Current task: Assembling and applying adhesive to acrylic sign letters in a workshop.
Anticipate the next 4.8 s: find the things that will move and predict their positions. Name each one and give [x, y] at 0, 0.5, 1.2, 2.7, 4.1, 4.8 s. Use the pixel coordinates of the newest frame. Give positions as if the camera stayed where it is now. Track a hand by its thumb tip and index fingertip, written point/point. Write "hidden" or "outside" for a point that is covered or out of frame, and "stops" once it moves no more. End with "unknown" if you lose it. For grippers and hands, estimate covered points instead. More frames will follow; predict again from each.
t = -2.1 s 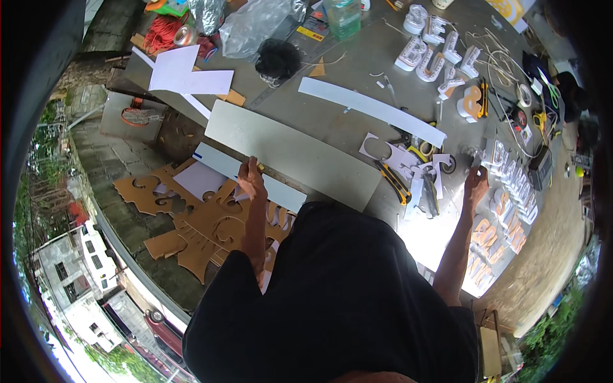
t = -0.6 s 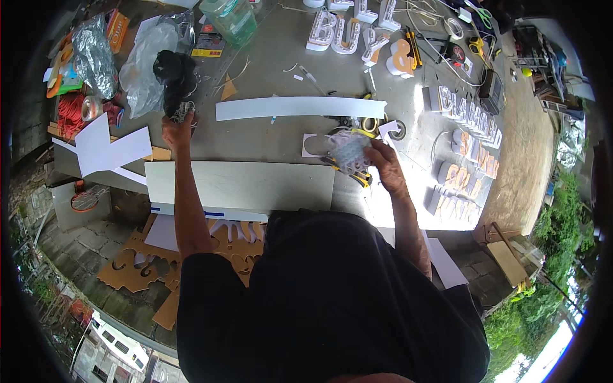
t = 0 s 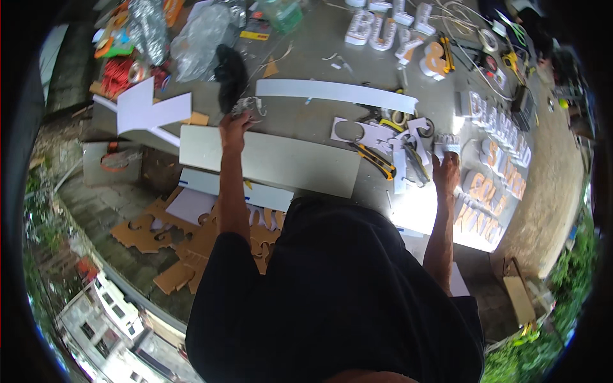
small bundle of LED modules: [249, 108] [274, 128] [321, 142] [348, 161] stops
black plastic bag: [230, 77] [250, 99] [249, 90] [231, 69] stops
flat white ampersand cutout: hidden hidden hidden hidden [444, 70] [313, 137]
orange-faced 3D ampersand: [434, 59] [434, 59] [434, 59] [435, 59] [447, 109] [430, 86]
left hand: [246, 112]/[245, 109] [276, 136]/[274, 121] [256, 106]/[255, 92] [418, 74]/[424, 54] [436, 80]/[427, 68] [312, 137]/[310, 133]
right hand: [438, 154]/[445, 153] [369, 142]/[368, 134] [333, 141]/[335, 138] [426, 78]/[448, 65] [431, 123]/[451, 114] [423, 104]/[436, 94]

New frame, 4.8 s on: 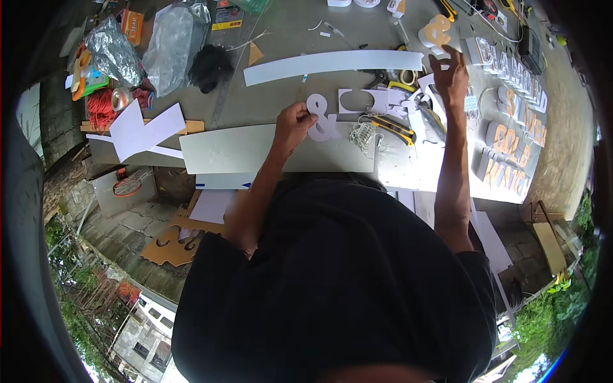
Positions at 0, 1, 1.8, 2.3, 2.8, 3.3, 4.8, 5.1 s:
small bundle of LED modules: [363, 136] [363, 136] [364, 134] [362, 134] [331, 136] [335, 145] [359, 146] [360, 147]
flat white ampersand cutout: [321, 119] [332, 141] [320, 126] stops
short LED module string: hidden hidden [317, 91] [310, 80] stops
yellow and black utility knife: [391, 128] [391, 128] [391, 128] [391, 128] [391, 128] [391, 128] [374, 168] [370, 171]
left hand: [319, 116]/[316, 112] [337, 138]/[342, 117] [317, 87]/[320, 90] [320, 112]/[318, 97] [333, 133]/[333, 126] [337, 142]/[337, 139] [340, 153]/[359, 145] [341, 155]/[360, 147]
right hand: [432, 59]/[444, 47] [383, 139]/[386, 136] [369, 130]/[377, 127] [366, 132]/[364, 131] [367, 138]/[363, 141] [390, 135]/[400, 118] [367, 180]/[375, 179] [365, 181]/[373, 181]

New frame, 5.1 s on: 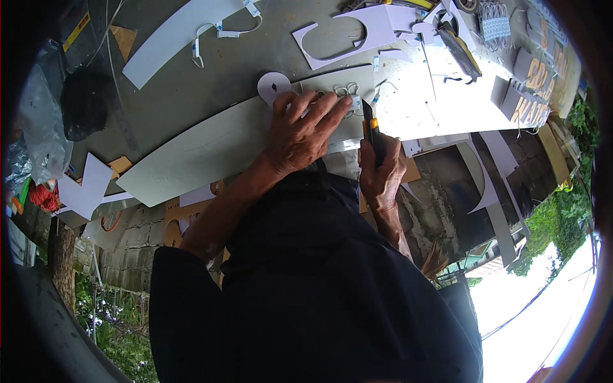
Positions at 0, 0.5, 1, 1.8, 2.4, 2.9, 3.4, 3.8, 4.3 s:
yellow and black utility knife: [373, 132] [366, 128] [365, 126] [364, 126] [360, 135] [364, 134] [360, 130] [356, 130] [355, 131]
left hand: [323, 120]/[350, 103] [327, 121]/[349, 103] [328, 126]/[348, 103] [328, 125]/[349, 103] [332, 121]/[349, 100] [336, 117]/[343, 103] stops

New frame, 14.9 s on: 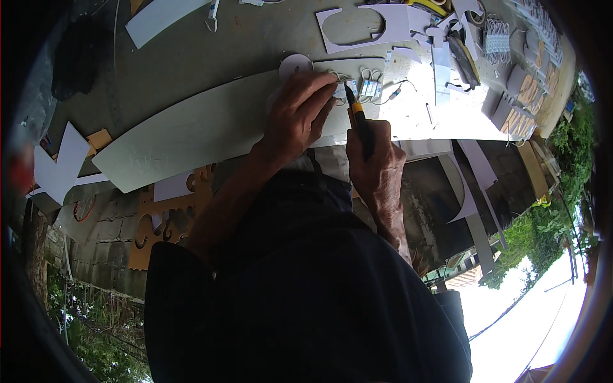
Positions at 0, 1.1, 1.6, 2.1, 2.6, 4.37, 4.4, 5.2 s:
small bundle of LED modules: [358, 88] [359, 88] [358, 87] [358, 88] [358, 87] [364, 87] [365, 86] [370, 82]
yellow and black utility knife: [358, 118] [355, 115] [352, 115] [359, 128] [354, 116] [429, 80] [429, 77] [422, 83]
left hand: [335, 102]/[337, 85] [334, 99]/[337, 86] [336, 98]/[337, 87] [336, 98]/[338, 84] [337, 98]/[334, 85] [349, 99]/[352, 74] [350, 99]/[352, 75] [352, 85]/[368, 65]
right hand: [353, 132]/[367, 128] [349, 129]/[360, 126] [349, 129]/[361, 132] [353, 139]/[365, 137] [350, 130]/[360, 126] [417, 93]/[432, 87] [417, 90]/[433, 84] [366, 91]/[380, 77]

